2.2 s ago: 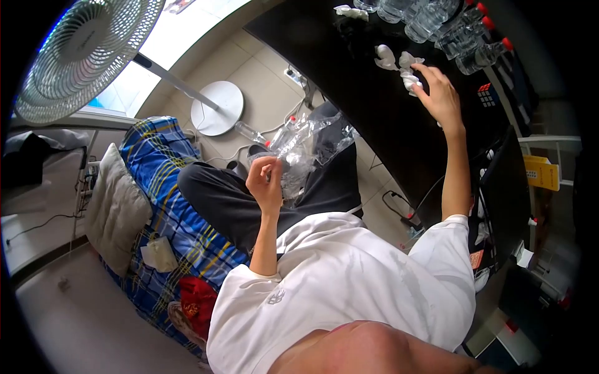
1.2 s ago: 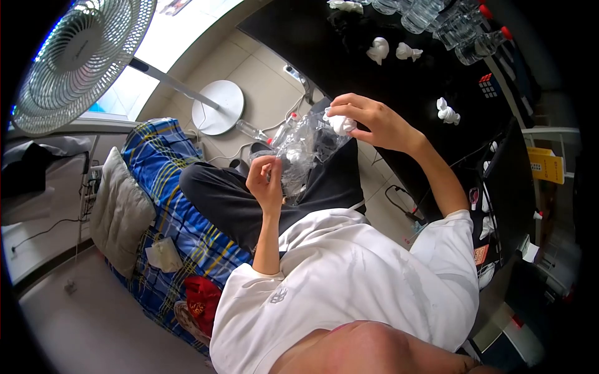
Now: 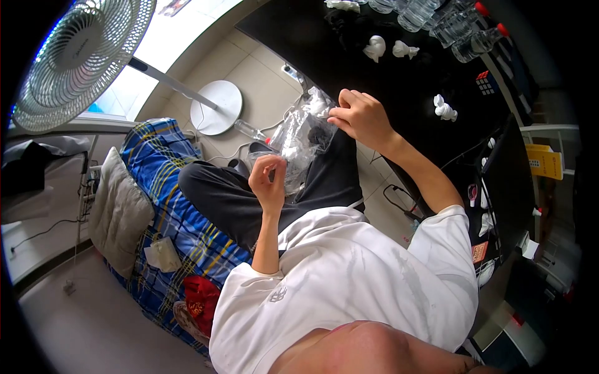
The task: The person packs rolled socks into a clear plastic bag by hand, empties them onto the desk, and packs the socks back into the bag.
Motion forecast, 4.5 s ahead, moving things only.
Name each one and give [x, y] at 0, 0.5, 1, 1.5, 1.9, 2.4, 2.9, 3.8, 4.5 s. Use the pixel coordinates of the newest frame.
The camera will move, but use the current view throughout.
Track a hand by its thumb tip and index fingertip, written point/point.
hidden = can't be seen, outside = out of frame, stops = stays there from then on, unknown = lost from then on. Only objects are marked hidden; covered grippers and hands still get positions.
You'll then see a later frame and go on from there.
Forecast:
clear plastic bag: [303, 138] [300, 138] [259, 163] [254, 181] [232, 161] [247, 163] [285, 135] [337, 133] [344, 142]
rolled white sock: [318, 107] [315, 108] [259, 134] [263, 157] [220, 148] hidden hidden hidden hidden
rolled white sock: [445, 108] [445, 108] [445, 108] [445, 108] [445, 108] [445, 108] [445, 108] [440, 106] [304, 162]
rolled black sock: [317, 137] [314, 138] [278, 154] [271, 175] [220, 173] [220, 176] hidden hidden hidden
left hand: [283, 162]/[280, 160] [275, 168]/[270, 166] [247, 210]/[240, 211] [253, 230]/[248, 231] [231, 211]/[224, 214] [229, 233]/[211, 219] [280, 177]/[280, 152] [288, 173]/[279, 158] [293, 176]/[280, 159]
right hand: [333, 118]/[341, 115] [344, 97]/[354, 103] [330, 121]/[324, 113] [277, 161]/[257, 154] [266, 145]/[260, 143] [286, 146]/[283, 148] [302, 190]/[302, 192] [425, 120]/[425, 97] [389, 110]/[391, 80]

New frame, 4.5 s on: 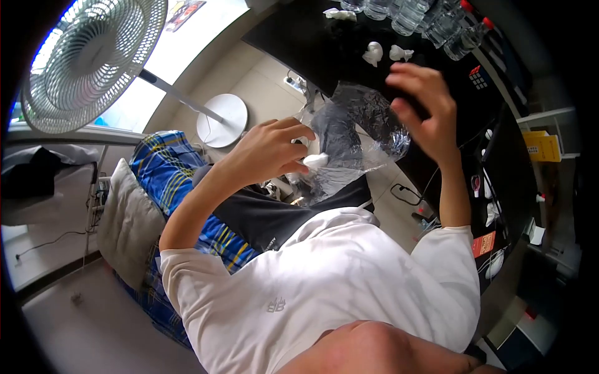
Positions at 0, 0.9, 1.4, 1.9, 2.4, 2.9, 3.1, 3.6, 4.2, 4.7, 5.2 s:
clear plastic bag: [352, 140] [325, 145] [289, 154] [264, 166] [253, 185] [275, 172] [276, 169] [275, 171] [304, 145] [314, 164] [301, 169]
rolled white sock: [315, 161] [280, 172] [259, 180] [241, 190] hidden hidden hidden hidden hidden hidden hidden
rolled black sock: hidden hidden [433, 89] [410, 83] [279, 166] hidden hidden hidden hidden hidden hidden
rolled black sock: hidden hidden hidden hidden hidden hidden [326, 47] [326, 47] [368, 37] [326, 126] [313, 144]
left hand: [306, 174]/[294, 159] [285, 188]/[272, 182] [264, 198]/[250, 198] [263, 209]/[249, 214] [274, 214]/[261, 218] [283, 212]/[267, 213] [283, 211]/[268, 213] [281, 207]/[268, 213] [295, 186]/[278, 191] [300, 181]/[285, 185] [299, 193]/[284, 198]
right hand: [390, 106]/[390, 79] [432, 91]/[436, 78] [424, 89]/[433, 76] [397, 93]/[396, 74] [281, 186]/[270, 168] [321, 129]/[295, 99] [342, 34]/outside [332, 44]/[336, 30] [350, 39]/[358, 26] [326, 143]/[308, 127] [312, 165]/[301, 140]

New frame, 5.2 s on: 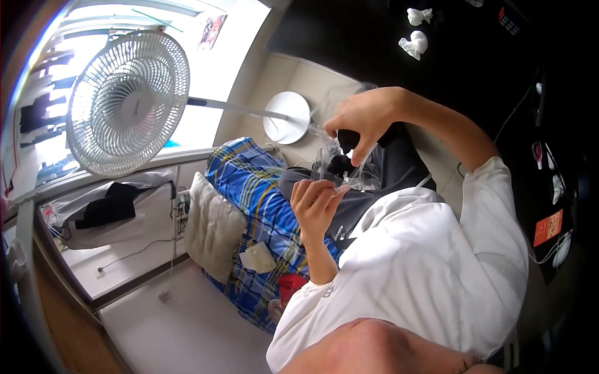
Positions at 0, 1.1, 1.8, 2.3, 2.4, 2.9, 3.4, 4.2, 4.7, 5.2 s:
clear plastic bag: [346, 165] [352, 144] [350, 145] [358, 160] [356, 159] [356, 162] [354, 167] [352, 152] [351, 143] [350, 137]
bunch of rolled white socks: [416, 32] [410, 35] [368, 49] [354, 158] [362, 165] [357, 163] [351, 172] [351, 171] [351, 170] hidden
rolled black sock: hidden hidden hidden [358, 133] [356, 125] [357, 146] [345, 154] [346, 157] [346, 158] hidden
left hand: [348, 188]/[333, 194] [355, 189]/[341, 193] [359, 193]/[345, 196] [368, 197]/[356, 198] [369, 196]/[356, 198] [370, 194]/[357, 196] [367, 191]/[355, 194] unknown
right hand: [355, 159]/[342, 135] [424, 50]/outside [387, 56]/[385, 47] [361, 154]/[341, 129] [355, 141]/[338, 124] [362, 150]/[336, 147] [350, 164]/[324, 155] [393, 29]/[380, 19] [358, 119]/[330, 112] [425, 9]/outside

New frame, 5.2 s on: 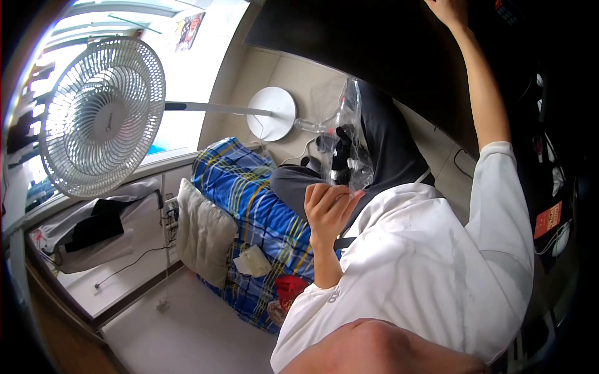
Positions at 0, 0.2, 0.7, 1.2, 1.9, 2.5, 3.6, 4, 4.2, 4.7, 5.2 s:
clear plastic bag: [343, 136] [345, 135] [349, 153] [347, 156] [346, 151] [356, 163] [314, 55] [366, 40] [381, 25] outside outside
bunch of rolled white socks: hidden hidden hidden hidden hidden hidden hidden [316, 40] [344, 23] hidden hidden
rolled black sock: hidden hidden [342, 111] [345, 143] hidden hidden hidden hidden hidden hidden hidden
left hand: [363, 194]/[350, 199] [365, 194]/[352, 199] [365, 197]/[352, 202] [358, 194]/[343, 203] [304, 170]/[301, 165] [334, 157]/[352, 151] [268, 133]/[289, 112] [246, 69]/[249, 56] [258, 13]/[255, 12] unknown
right hand: outside outside [356, 120]/[324, 116] [370, 131]/[345, 129] [341, 129]/[344, 132] [342, 153]/[335, 148] [349, 215]/[344, 209] [364, 176]/[359, 173] [368, 169]/[360, 165] [360, 163]/[356, 159] [358, 158]/[351, 152]

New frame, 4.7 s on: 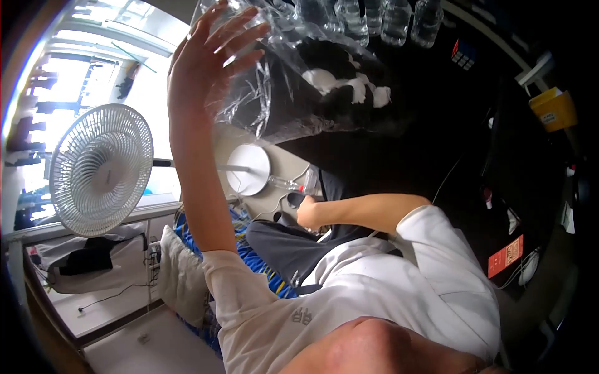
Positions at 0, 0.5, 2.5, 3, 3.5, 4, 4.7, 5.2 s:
clear plastic bag: [295, 84] [288, 90] [266, 186] [218, 208] [234, 189] [249, 210] [245, 219] [284, 217]
left hand: [184, 37]/[221, 8] [145, 72]/[169, 30] [226, 242]/[211, 228] [133, 225]/[133, 227] [143, 244]/[140, 240] [189, 245]/[184, 234] [198, 249]/[191, 247] [241, 234]/[239, 227]
right hand: [315, 225]/[312, 221] [312, 221]/[308, 215] [274, 198]/[255, 183] [270, 191]/[243, 162] [287, 113]/[295, 83] [279, 128]/[275, 126] [274, 191]/[275, 184] [282, 214]/[266, 201]

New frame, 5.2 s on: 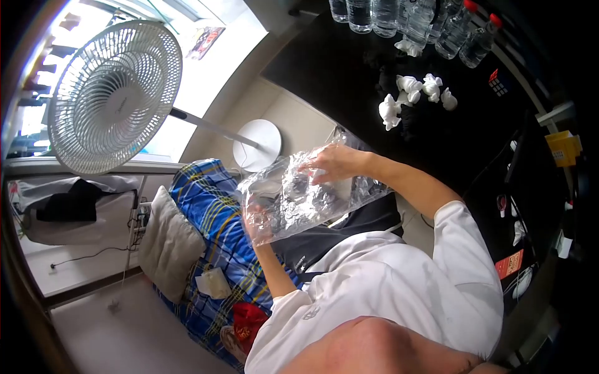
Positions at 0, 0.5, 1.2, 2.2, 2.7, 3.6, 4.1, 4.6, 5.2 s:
clear plastic bag: [309, 192] [307, 189] [300, 188] [337, 208] [335, 187] [304, 186] [314, 189] [295, 194] [297, 214]
left hand: [254, 205]/[252, 196] [223, 213]/[215, 208] [294, 197]/[298, 185] [400, 251]/[399, 227] [377, 227]/[375, 195] [340, 204]/[326, 177] [308, 209]/[289, 176] [304, 205]/[290, 187] [299, 204]/[295, 194]
right hand: [314, 185]/[299, 169] [316, 191]/[294, 174] [322, 201]/[305, 190] [322, 200]/[316, 198] [314, 200]/[307, 195] [312, 211]/[299, 197] [306, 210]/[287, 200] [306, 212]/[289, 206] [317, 223]/[307, 223]

